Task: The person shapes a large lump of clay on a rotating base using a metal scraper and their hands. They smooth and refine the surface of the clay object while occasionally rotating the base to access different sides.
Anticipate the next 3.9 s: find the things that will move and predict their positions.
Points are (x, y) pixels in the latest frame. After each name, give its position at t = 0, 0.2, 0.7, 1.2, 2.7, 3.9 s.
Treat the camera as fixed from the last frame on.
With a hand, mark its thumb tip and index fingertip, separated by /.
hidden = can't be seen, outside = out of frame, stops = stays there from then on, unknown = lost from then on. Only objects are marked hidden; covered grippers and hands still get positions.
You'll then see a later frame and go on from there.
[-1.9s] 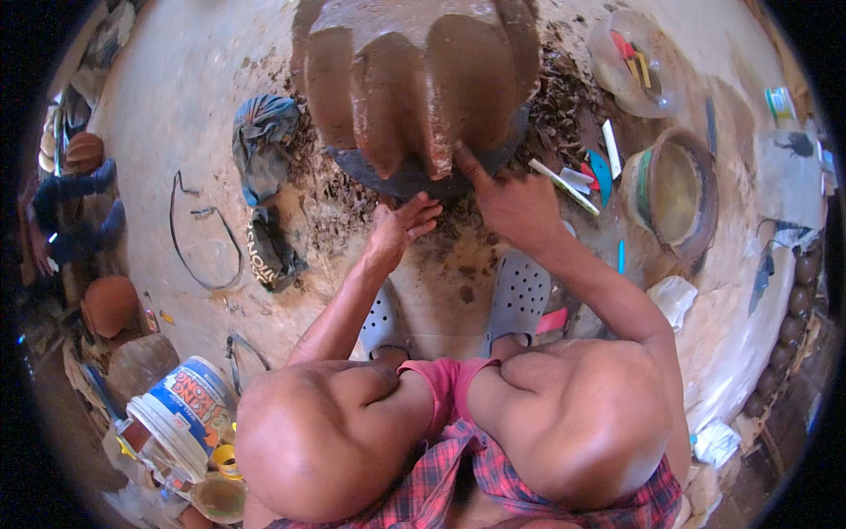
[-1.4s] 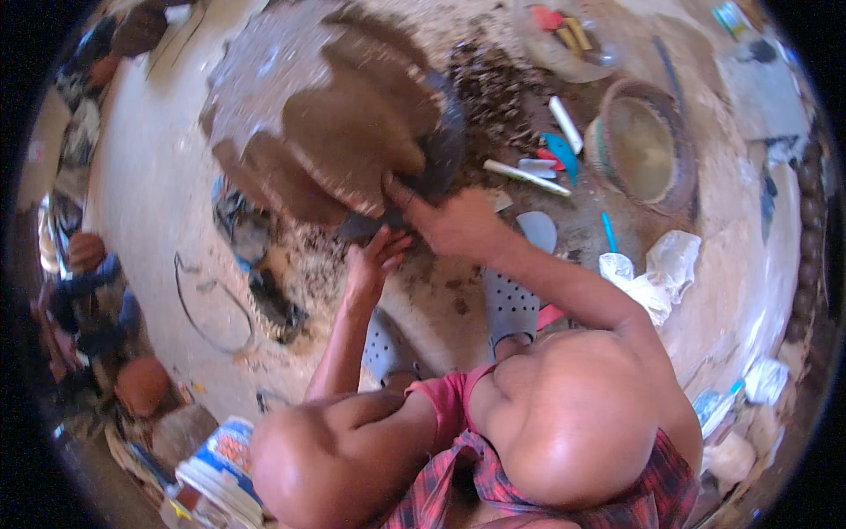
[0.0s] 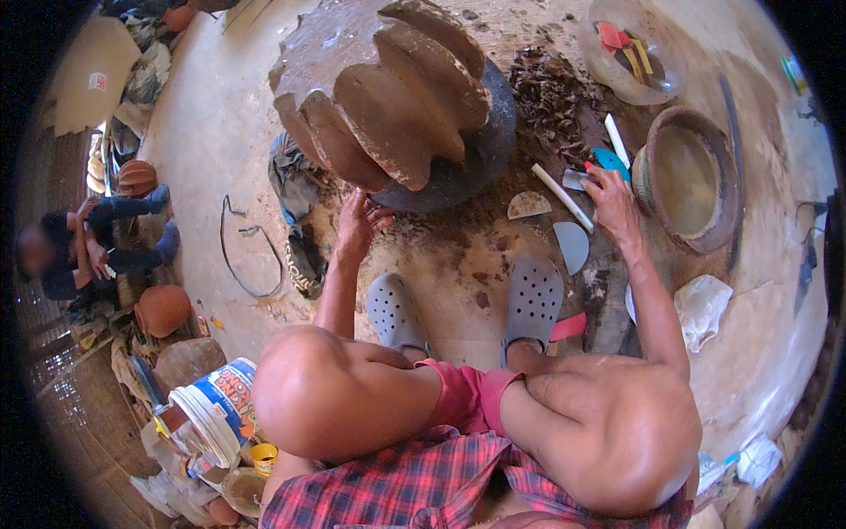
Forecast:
small curved grey scraper: (575, 180) (578, 180) (595, 212) (632, 118) (600, 14) (502, 135)
left hand: (359, 187)/(374, 187) (357, 188)/(373, 187) (364, 189)/(375, 188) (350, 188)/(358, 184) (343, 175)/(351, 172) (338, 187)/(335, 187)
right hand: (596, 195)/(584, 182) (596, 194)/(590, 182) (593, 211)/(599, 213) (634, 148)/(637, 139) (633, 53)/(638, 60) (541, 152)/(537, 136)

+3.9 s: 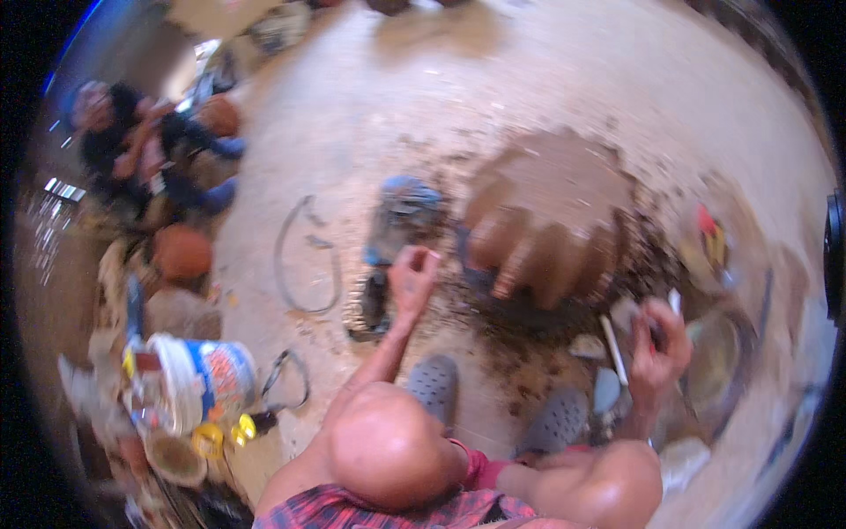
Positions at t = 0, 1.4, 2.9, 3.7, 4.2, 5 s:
large fluted brown clay pot: (549, 216) (549, 216) (549, 216) (549, 216) (539, 210) (532, 207)
small curved grey scraper: (654, 328) (529, 355) (534, 354) (632, 228) (625, 218) (603, 224)
left hand: (439, 259)/(434, 256) (524, 344)/(521, 352) (520, 360)/(529, 348) (464, 308)/(464, 289) (463, 288)/(447, 267) (454, 289)/(448, 275)
right hand: (637, 321)/(641, 310) (526, 368)/(533, 344) (536, 369)/(537, 352) (630, 257)/(642, 244) (632, 241)/(644, 227) (618, 258)/(623, 239)

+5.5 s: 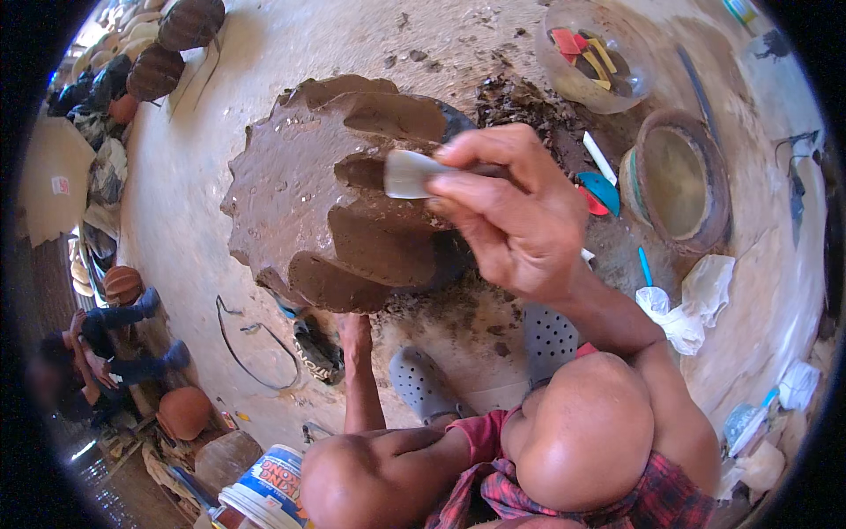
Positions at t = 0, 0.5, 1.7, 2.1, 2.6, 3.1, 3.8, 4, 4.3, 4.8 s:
dark round rotating base: (403, 205) (403, 205) (403, 205) (403, 205) (403, 205) (403, 205) (403, 205) (403, 205) (403, 205) (430, 207)
small curved grey scraper: (411, 175) (439, 186) (461, 204) (397, 191) (447, 206) (458, 219) (459, 210) (471, 207) (477, 184) (643, 111)
left hand: (360, 289)/(354, 277) (360, 288)/(356, 275) (359, 288)/(338, 268) (355, 287)/(338, 268) (341, 284)/(338, 271) (326, 284)/(323, 269) (338, 286)/(337, 273) (344, 288)/(340, 273) (363, 293)/(360, 282) (373, 284)/(368, 278)
right hand: (446, 203)/(448, 183) (460, 210)/(454, 190) (479, 220)/(471, 206) (440, 217)/(423, 196) (464, 226)/(453, 208) (466, 226)/(463, 216) (457, 213)/(465, 181) (468, 211)/(476, 165) (473, 190)/(487, 127) (601, 123)/(614, 55)

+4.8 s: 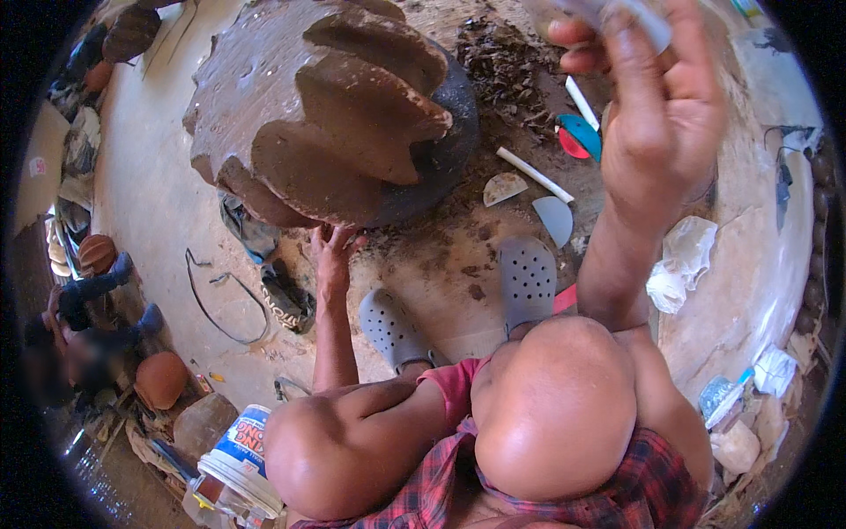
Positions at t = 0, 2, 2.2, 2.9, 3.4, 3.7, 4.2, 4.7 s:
large fluted brown clay pot: (315, 108) (306, 124) (306, 124) (306, 124) (306, 124) (317, 143) (288, 132) (288, 132)
dark round rotating base: (403, 139) (394, 165) (394, 165) (394, 165) (394, 165) (393, 165) (380, 177) (380, 177)
small curved grey scraper: (628, 19) (342, 48) (364, 62) (402, 75) (441, 95) (466, 126) (347, 65) (395, 100)
left hand: (342, 223)/(338, 218) (325, 223)/(323, 207) (321, 219)/(321, 206) (315, 215)/(315, 202) (319, 213)/(317, 195) (318, 211)/(317, 198) (305, 201)/(297, 191) (323, 234)/(312, 224)
right hand: (584, 22)/outside (383, 74)/(348, 46) (415, 98)/(382, 75) (461, 96)/(416, 79) (486, 106)/(442, 101) (505, 131)/(472, 119) (389, 83)/(353, 58) (425, 127)/(390, 109)

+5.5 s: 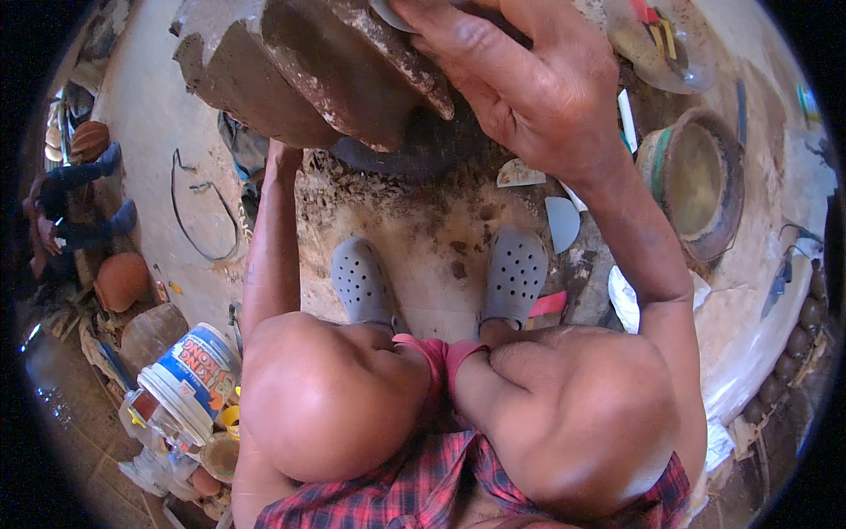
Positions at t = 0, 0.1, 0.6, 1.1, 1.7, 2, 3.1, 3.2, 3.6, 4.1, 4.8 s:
large fluted brown clay pot: (311, 63) (311, 63) (311, 63) (311, 63) (311, 63) (310, 33) (329, 31) (333, 29) (337, 17) (333, 32) (329, 54)
dark round rotating base: (407, 119) (407, 119) (407, 119) (407, 119) (407, 119) (409, 88) (447, 57) (435, 58) (423, 75) (402, 115) (408, 113)
small curved grey scraper: (394, 12) (441, 33) (465, 102) (435, 97) (447, 73) outside (652, 36) (650, 42) (614, 23) outside (431, 7)
left hand: (324, 168)/(313, 154) (324, 158)/(312, 144) (317, 138)/(305, 125) (302, 156)/(291, 143) (298, 179)/(287, 166) (305, 163)/(291, 152) (305, 132)/(292, 124) (309, 133)/(296, 124) (330, 127)/(316, 117) (329, 114)/(316, 106) (328, 119)/(321, 107)
right hand: (457, 59)/(416, 4) (465, 80)/(431, 44) (475, 125)/(468, 102) (441, 100)/(436, 106) (466, 80)/(446, 66) (467, 25)/outside (648, 40)/(655, 45) (645, 51)/(650, 55) (657, 14)/outside (440, 32)/outside (460, 70)/(432, 26)

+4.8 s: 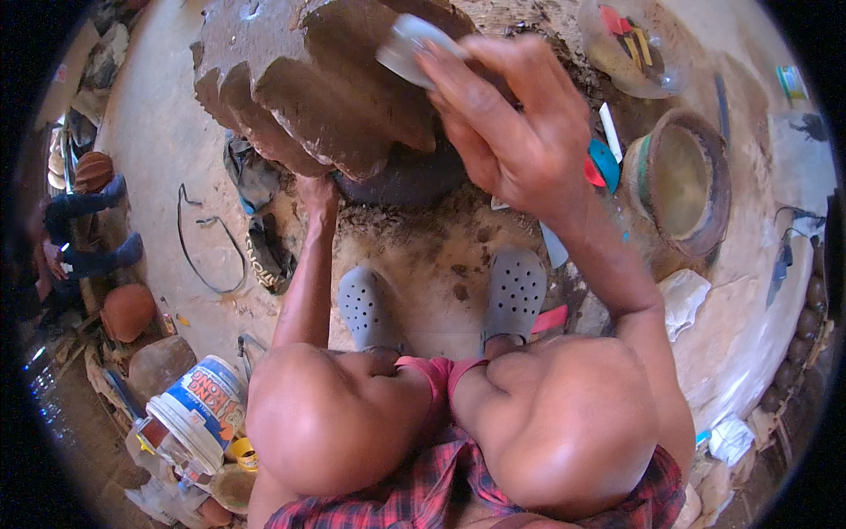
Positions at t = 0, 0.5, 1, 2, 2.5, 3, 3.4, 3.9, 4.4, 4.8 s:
large fluted brown clay pot: (328, 73) (328, 73) (328, 73) (328, 73) (328, 73) (328, 73) (328, 73) (332, 74) (356, 72) (342, 55)
dark round rotating base: (403, 145) (403, 145) (403, 145) (403, 145) (403, 145) (403, 145) (403, 145) (398, 150) (408, 135) (392, 130)
small curved grey scraper: (416, 50) (461, 131) (428, 59) (444, 110) (451, 134) (435, 129) (377, 76) (367, 33) (462, 144) (422, 30)
left hand: (328, 154)/(321, 143) (329, 148)/(323, 136) (326, 148)/(321, 135) (324, 149)/(320, 136) (313, 165)/(308, 152) (298, 191)/(294, 177) (305, 201)/(300, 186) (319, 161)/(314, 149) (319, 147)/(318, 137) (306, 134)/(302, 126)
right hand: (446, 104)/(419, 68) (483, 147)/(457, 129) (486, 90)/(421, 67) (465, 138)/(430, 109) (461, 156)/(457, 150) (436, 133)/(425, 148) (394, 99)/(385, 108) (405, 83)/(356, 44) (474, 163)/(456, 141) (451, 77)/(439, 39)

